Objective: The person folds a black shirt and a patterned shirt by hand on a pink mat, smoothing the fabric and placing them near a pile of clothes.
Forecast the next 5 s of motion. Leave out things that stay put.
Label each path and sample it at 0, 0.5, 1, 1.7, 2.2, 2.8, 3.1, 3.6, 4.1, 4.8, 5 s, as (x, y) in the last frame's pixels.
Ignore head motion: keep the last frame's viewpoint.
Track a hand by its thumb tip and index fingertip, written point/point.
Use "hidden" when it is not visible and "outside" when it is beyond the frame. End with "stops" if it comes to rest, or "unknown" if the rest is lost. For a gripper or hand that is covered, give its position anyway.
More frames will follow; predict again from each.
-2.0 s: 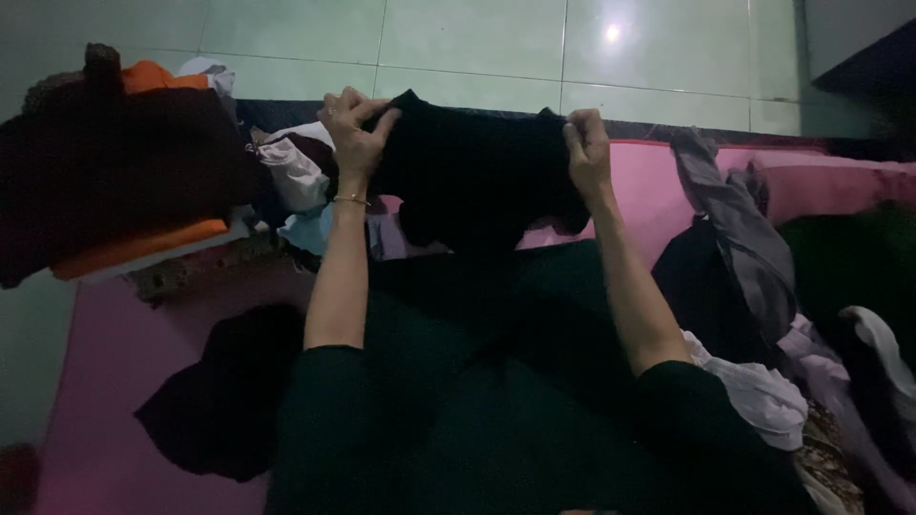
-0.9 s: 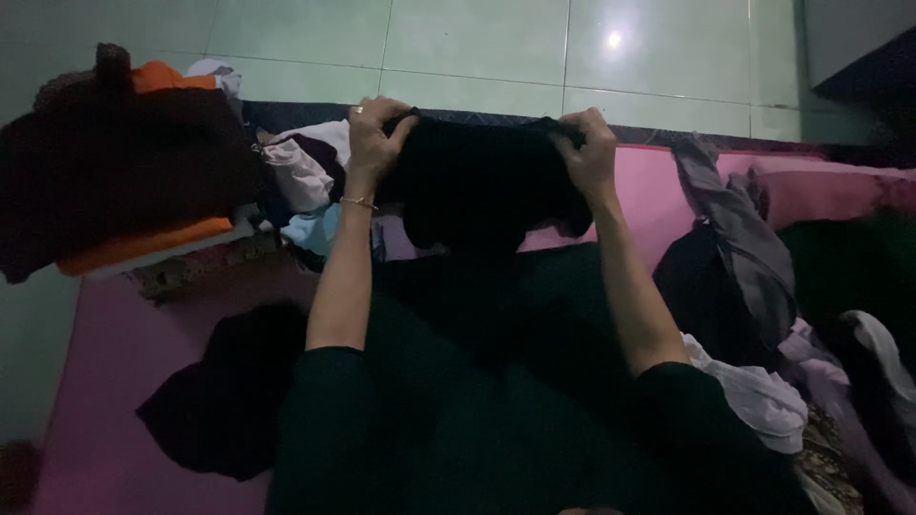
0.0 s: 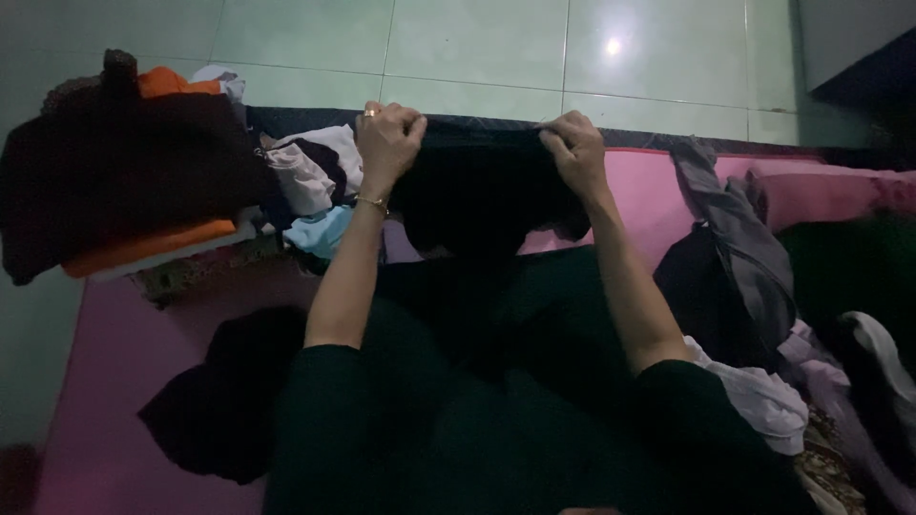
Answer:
black shirt: (482, 183) (486, 177) (487, 179) (490, 175) (485, 177) (471, 183) (480, 204) (453, 184) (458, 185) (430, 169) (445, 180)
left hand: (425, 124)/(420, 123) (412, 89)/(409, 94) (411, 139)/(409, 124) (403, 107)/(417, 89) (395, 108)/(405, 91) (382, 139)/(365, 116) (463, 154)/(467, 146) (437, 127)/(433, 119) (437, 125)/(425, 133) (278, 100)/(302, 130) (286, 97)/(316, 120)
right hand: (544, 133)/(542, 127) (543, 142)/(556, 123) (575, 125)/(579, 123) (565, 128)/(573, 121) (564, 132)/(574, 123) (587, 137)/(580, 122) (487, 154)/(482, 131) (471, 188)/(480, 160) (482, 164)/(488, 154) (595, 163)/(594, 149) (618, 166)/(617, 156)

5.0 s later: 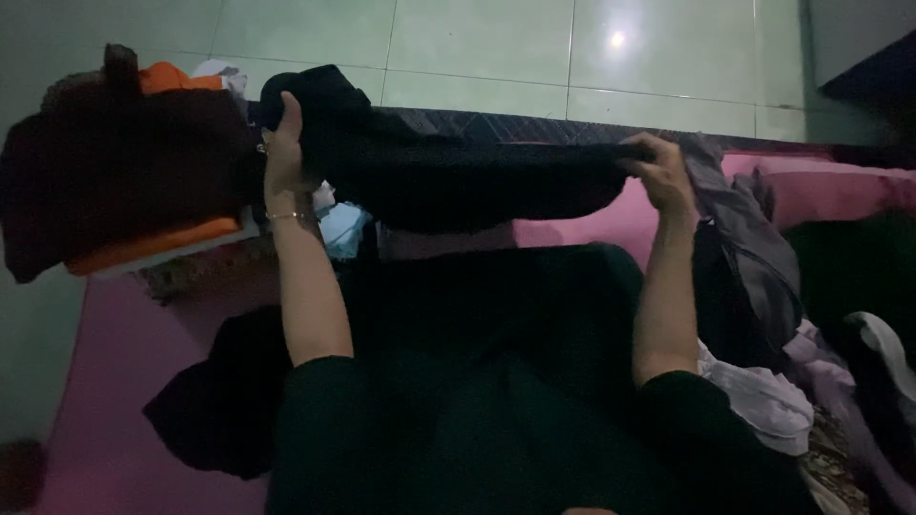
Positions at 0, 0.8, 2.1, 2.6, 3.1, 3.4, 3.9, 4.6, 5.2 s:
black shirt: (447, 175) (490, 168) (490, 168) (494, 165) (488, 149) (491, 150) (498, 137) (499, 144) (497, 163)
left hand: (284, 91)/(315, 114) (394, 117)/(347, 91) (392, 194)/(374, 177) (413, 241)/(424, 218) (413, 182)/(407, 158) (410, 227)/(432, 190) (372, 137)/(381, 123) (369, 162)/(381, 160) (448, 238)/(454, 214)
right hand: (622, 160)/(621, 150) (630, 129)/(648, 117) (667, 151)/(672, 146) (602, 204)/(614, 206) (625, 142)/(624, 141) (584, 174)/(599, 167) (672, 123)/(661, 116) (685, 149)/(684, 148) (622, 181)/(620, 177)

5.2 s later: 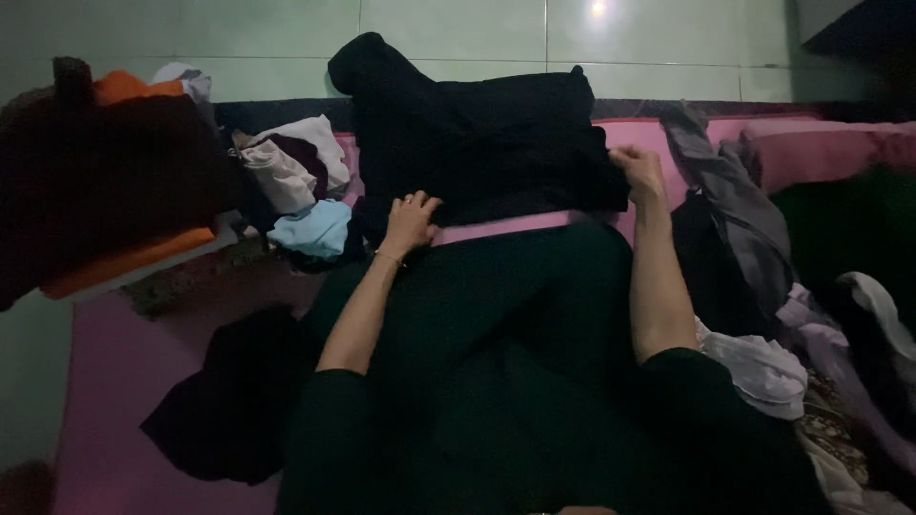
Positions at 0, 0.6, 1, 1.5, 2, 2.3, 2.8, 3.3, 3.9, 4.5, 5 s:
black shirt: (479, 147) (483, 138) (482, 131) (483, 147) (488, 182) (483, 183) (488, 194) (485, 209) (490, 182) (484, 181) (486, 171)
left hand: (436, 228)/(440, 203) (402, 147)/(400, 130) (371, 137)/(378, 122) (386, 199)/(398, 186) (416, 200)/(410, 187) (383, 183)/(379, 162) (368, 207)/(351, 193) (387, 145)/(354, 132) (366, 79)/(343, 64) (386, 165)/(367, 136) (366, 151)/(344, 139)
right hand: (608, 157)/(607, 152) (602, 155)/(605, 134) (637, 118)/(639, 106) (675, 142)/(669, 130) (607, 161)/(616, 159) (574, 166)/(601, 142) (628, 189)/(642, 171) (584, 141)/(606, 132) (648, 83)/(657, 87) (566, 161)/(581, 129) (565, 191)/(579, 152)

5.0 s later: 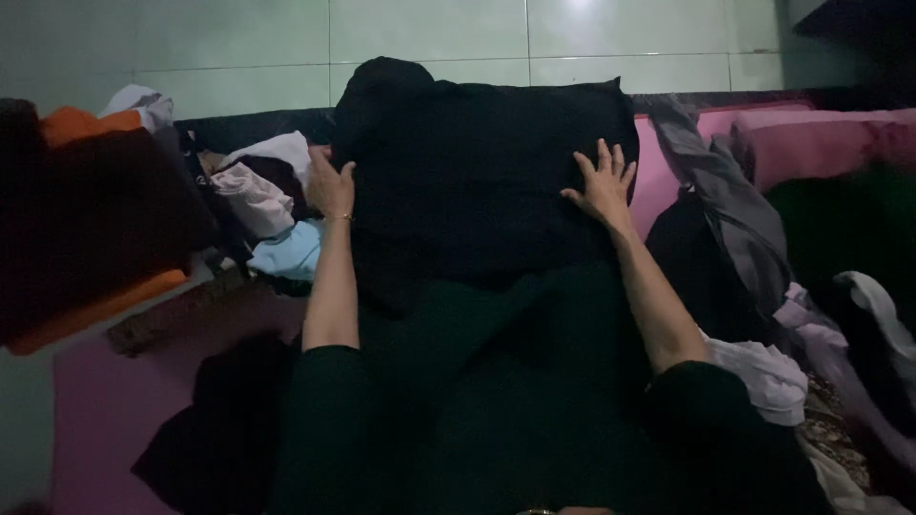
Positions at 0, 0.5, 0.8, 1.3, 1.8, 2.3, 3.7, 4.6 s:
black shirt: (479, 180) (483, 165) (485, 157) (490, 154) (491, 145) (488, 143) (482, 126) (486, 130)
left hand: (354, 165)/(330, 153) (435, 280)/(434, 255) (422, 262)/(430, 240) (386, 206)/(394, 198) (350, 218)/(351, 201) (348, 183)/(340, 153) (348, 132)/(342, 134) (344, 131)/(342, 110)
right hand: (561, 197)/(574, 156) (532, 281)/(527, 258) (528, 281)/(524, 252) (542, 217)/(537, 207) (637, 194)/(633, 178) (639, 168)/(643, 150) (619, 134)/(626, 143) (639, 144)/(644, 136)

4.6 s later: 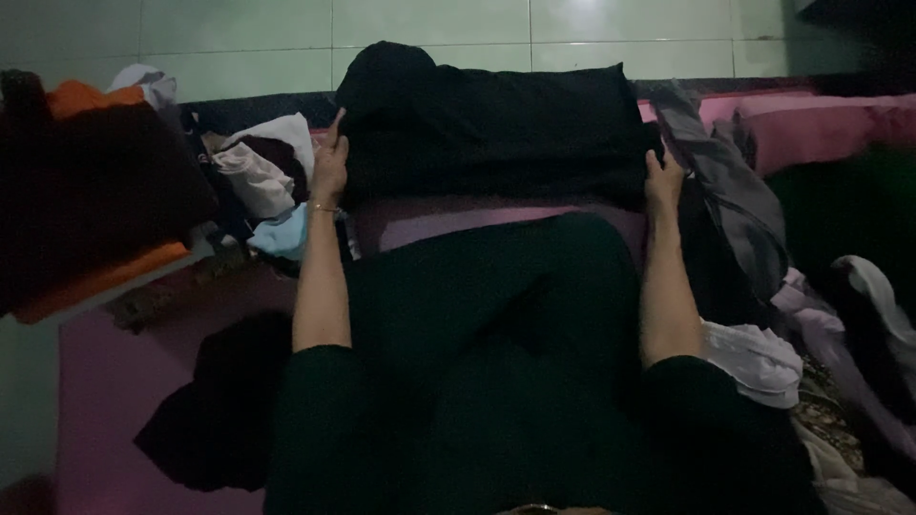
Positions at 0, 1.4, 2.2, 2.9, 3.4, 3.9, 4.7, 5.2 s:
black shirt: (490, 136) (495, 147) (495, 158) (491, 159) (494, 155) (490, 155) (477, 172) (485, 183)
left hand: (346, 136)/(345, 114) (430, 199)/(408, 159) (385, 132)/(368, 116) (353, 129)/(358, 114) (368, 143)/(365, 129) (422, 191)/(414, 176) (447, 159)/(429, 127) (385, 132)/(368, 110)
right hand: (644, 151)/(649, 142) (564, 174)/(577, 135) (437, 166)/(434, 146) (409, 146)/(411, 133) (440, 133)/(424, 112) (455, 146)/(458, 129) (508, 143)/(525, 114) (592, 121)/(614, 104)

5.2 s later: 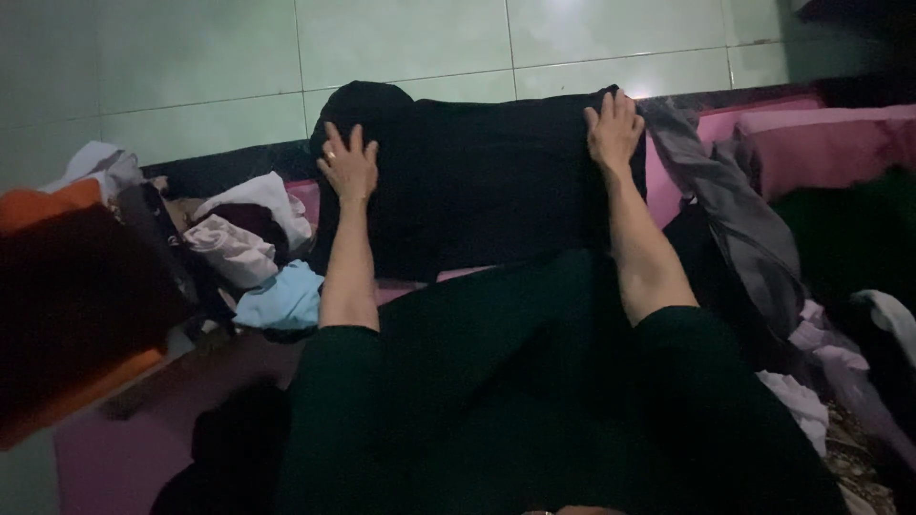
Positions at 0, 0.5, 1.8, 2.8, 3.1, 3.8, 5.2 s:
left hand: (374, 144)/(354, 123) (360, 127)/(329, 125) (373, 192)/(362, 168) (407, 219)/(389, 218) (386, 176)/(356, 172) (333, 142)/(318, 141) (504, 202)/(496, 169)
right hand: (586, 110)/(607, 91) (606, 102)/(624, 91) (621, 136)/(620, 125) (630, 148)/(627, 142) (552, 154)/(559, 131) (621, 134)/(643, 129) (603, 145)/(633, 144)

